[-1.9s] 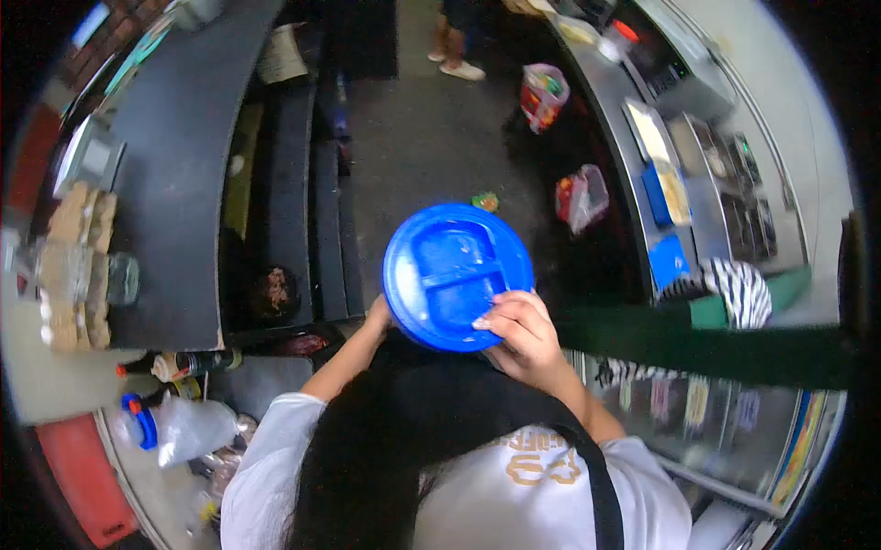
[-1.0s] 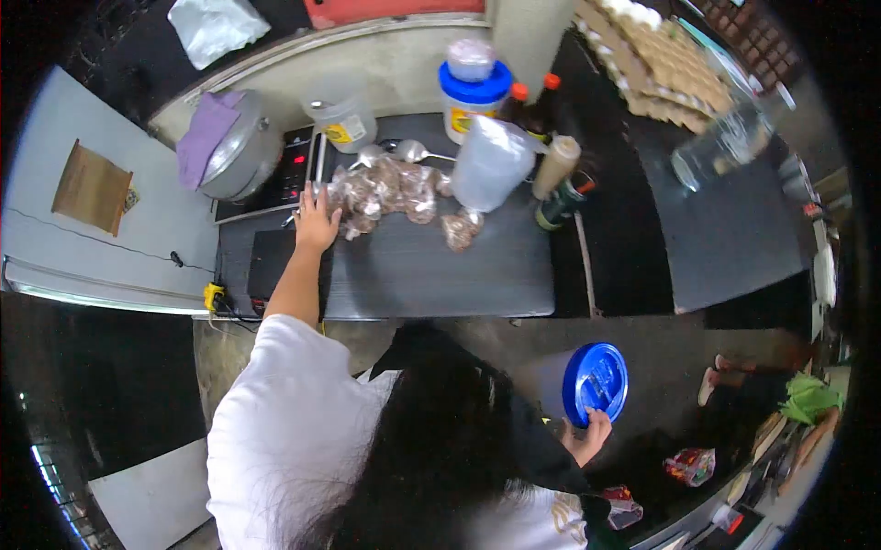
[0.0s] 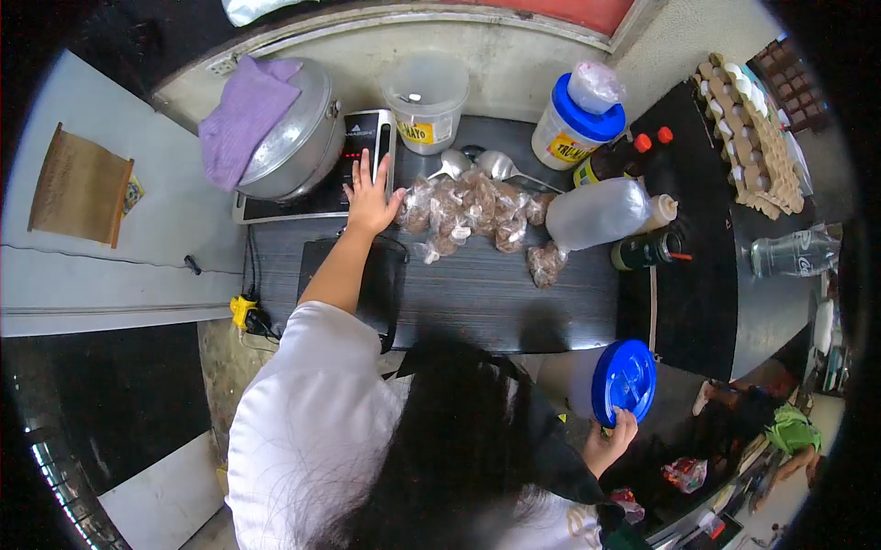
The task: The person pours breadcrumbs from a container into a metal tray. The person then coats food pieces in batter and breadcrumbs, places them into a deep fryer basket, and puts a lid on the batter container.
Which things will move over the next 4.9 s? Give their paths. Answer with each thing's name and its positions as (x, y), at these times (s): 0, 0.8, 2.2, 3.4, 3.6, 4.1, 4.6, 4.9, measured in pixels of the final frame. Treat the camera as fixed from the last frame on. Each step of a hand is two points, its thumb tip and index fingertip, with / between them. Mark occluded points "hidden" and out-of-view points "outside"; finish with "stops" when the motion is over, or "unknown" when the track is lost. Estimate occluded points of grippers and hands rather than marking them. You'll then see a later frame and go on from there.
translucent plastic breadcrumb tub: (574, 381) (565, 384) (564, 385) (651, 461) (677, 463) (715, 462) (716, 450) (712, 474)
round blue lid: (625, 384) (617, 388) (615, 390) (692, 478) (700, 484) (712, 494) (719, 480) (705, 500)
left hand: (401, 192)/(386, 156) (403, 155)/(375, 126) (408, 169)/(388, 131) (650, 419)/(632, 439) (691, 442)/(670, 459) (720, 449)/(701, 461) (722, 422)/(706, 430) (725, 448)/(712, 454)
right hand: (597, 426)/(617, 409) (589, 431)/(609, 414) (587, 431)/(607, 414) (663, 498)/(679, 496) (674, 501)/(688, 502) (699, 495)/(710, 498) (723, 480)/(710, 485) (707, 500)/(698, 502)

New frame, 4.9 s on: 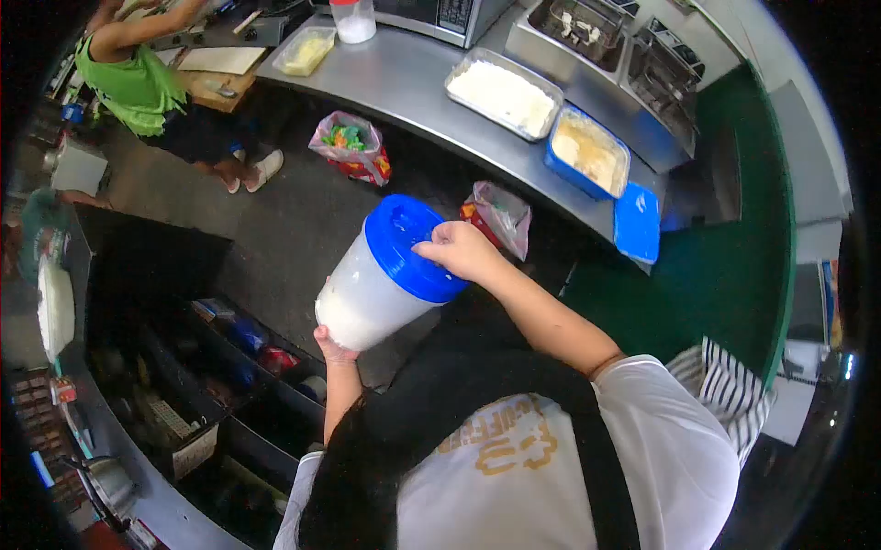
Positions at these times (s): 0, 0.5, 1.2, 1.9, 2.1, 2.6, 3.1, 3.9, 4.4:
translucent plastic breadcrumb tub: (369, 291) (393, 161) (444, 83) (438, 75) (431, 75) (426, 82) (421, 102) (392, 88) (408, 134)
round blue lid: (416, 247) (469, 42) (648, 119) (639, 121) (631, 112) (613, 101) (494, 49) outside outside
left hand: (319, 324)/(337, 287) (334, 186)/(355, 171) (390, 65)/(401, 70) (389, 49)/(397, 58) (381, 51)/(387, 57) (368, 70)/(381, 69) (354, 88)/(370, 85) (339, 73)/(373, 66) (433, 76)/(463, 91)
right hand: (412, 248)/(435, 255) (482, 58)/(466, 50) (645, 153)/(648, 145) (637, 158)/(639, 147) (630, 151)/(631, 138) (612, 139)/(613, 128) (500, 64)/(492, 52) outside (508, 56)/(527, 41)

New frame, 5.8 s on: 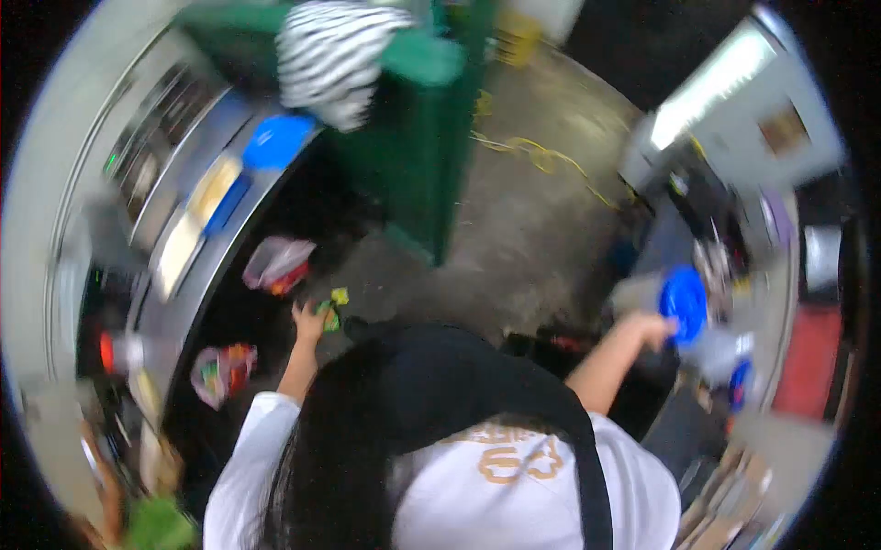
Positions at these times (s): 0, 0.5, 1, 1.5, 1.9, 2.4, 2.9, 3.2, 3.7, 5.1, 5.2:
translucent plastic breadcrumb tub: (641, 300) (644, 322) (644, 322) hidden hidden hidden hidden hidden hidden hidden hidden
coated food strip: hidden hidden (229, 192) (229, 192) (229, 192) (228, 190) (214, 191) (200, 193) (225, 193) (202, 193) (198, 188)
left hand: (324, 307)/(316, 297) (188, 321)/(182, 320) (163, 284)/(148, 286) (166, 302)/(145, 299) (160, 292)/(142, 302) (225, 192)/(223, 191) (211, 192)/(211, 187) (195, 193)/(195, 192) (218, 190)/(221, 188) (196, 194)/(196, 190) (191, 191)/(192, 186)
right hand: (679, 322)/(658, 335) (597, 259)/(616, 265) (255, 224)/(247, 216) (240, 170)/(243, 160) (241, 164)/(248, 160) (244, 170)/(251, 167) (250, 170)/(251, 166) (248, 162)/(247, 158) (250, 158)/(249, 153) stops

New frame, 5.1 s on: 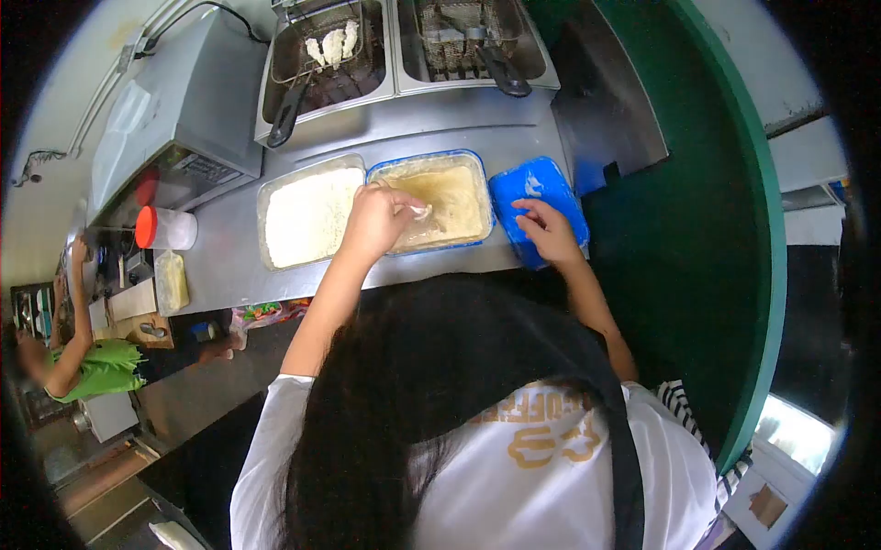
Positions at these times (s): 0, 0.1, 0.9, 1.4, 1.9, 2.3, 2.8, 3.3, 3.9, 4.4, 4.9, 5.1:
coated food strip: (420, 212) (423, 209) (292, 225) hidden hidden hidden hidden hidden (299, 213) (307, 214) (305, 206) (305, 203)
left hand: (412, 214)/(417, 206) (412, 211)/(417, 203) (281, 236)/(288, 231) (240, 277)/(243, 264) (247, 263)/(234, 241) (269, 236)/(242, 213) stops
right hand: (516, 221)/(514, 206) (518, 220)/(516, 205) (362, 216)/(359, 207) (280, 246)/(266, 211) (292, 222)/(292, 197) (321, 235)/(323, 200) (311, 252)/(329, 207) (285, 231)/(283, 215) (279, 225)/(288, 215) (291, 225)/(294, 211) (290, 225)/(290, 206) (282, 215)/(295, 204)

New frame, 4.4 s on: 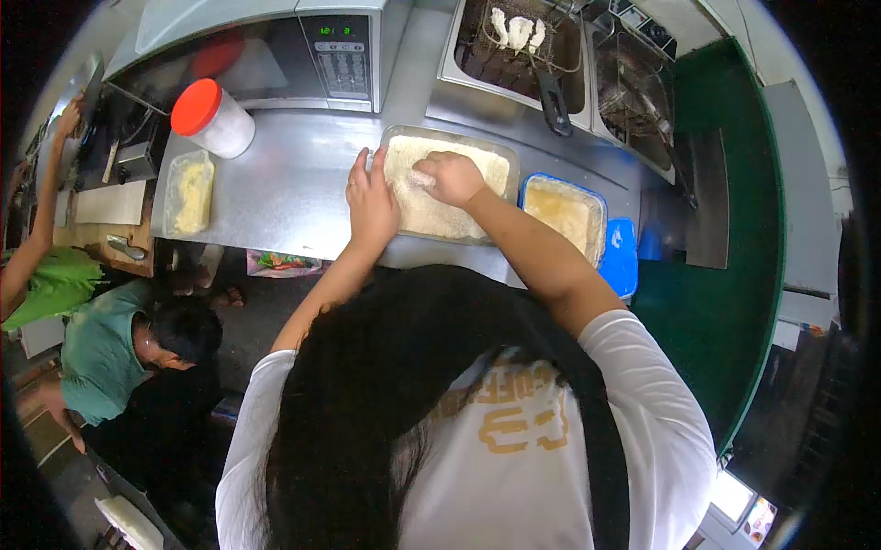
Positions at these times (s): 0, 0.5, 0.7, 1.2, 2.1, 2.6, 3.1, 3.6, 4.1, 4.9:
coated food strip: (421, 179) (426, 170) (428, 167) (465, 162) (494, 198) (633, 58) (500, 30) stops
left hand: (386, 187)/(380, 149) (386, 187)/(381, 150) (384, 188)/(379, 150) (388, 187)/(382, 151) (390, 188)/(386, 152) (391, 187)/(386, 152) (391, 186)/(385, 151) (393, 185)/(389, 153) (492, 214)/(503, 203) (557, 251)/(558, 246)
right hand: (417, 187)/(420, 171) (415, 186)/(419, 164) (418, 172)/(429, 165) (458, 165)/(457, 160) (494, 208)/(498, 189) (642, 51)/(645, 39) (511, 9)/(520, 3) (502, 162)/(502, 159) (603, 213)/(601, 204) (658, 263)/(651, 262)

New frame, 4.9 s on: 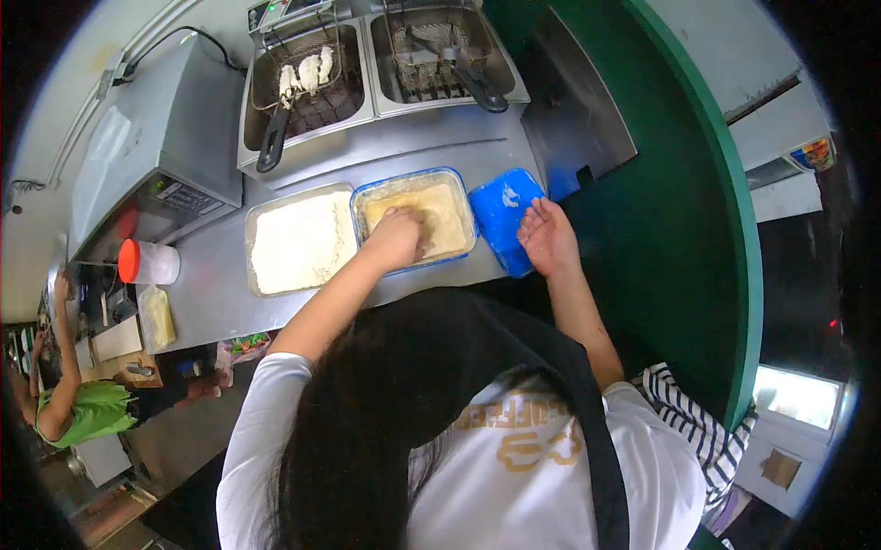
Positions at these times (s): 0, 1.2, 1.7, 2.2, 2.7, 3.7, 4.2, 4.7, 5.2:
coated food strip: (420, 243) (413, 245) (413, 228) (416, 228) (412, 216) (296, 237) (294, 250) hidden hidden
left hand: (419, 249)/(419, 242) (409, 249)/(407, 245) (408, 233)/(411, 222) (412, 230)/(411, 223) (412, 219)/(409, 211) (279, 255)/(285, 246) (252, 301)/(250, 286) (246, 302)/(241, 287) (244, 304)/(238, 287)
right hand: (546, 199)/(536, 203) (545, 206)/(535, 211) (545, 209)/(535, 212) (545, 214)/(534, 216) (541, 212)/(530, 215) (353, 235)/(355, 230) (315, 258)/(312, 221) (311, 274)/(318, 242) (271, 279)/(253, 269)

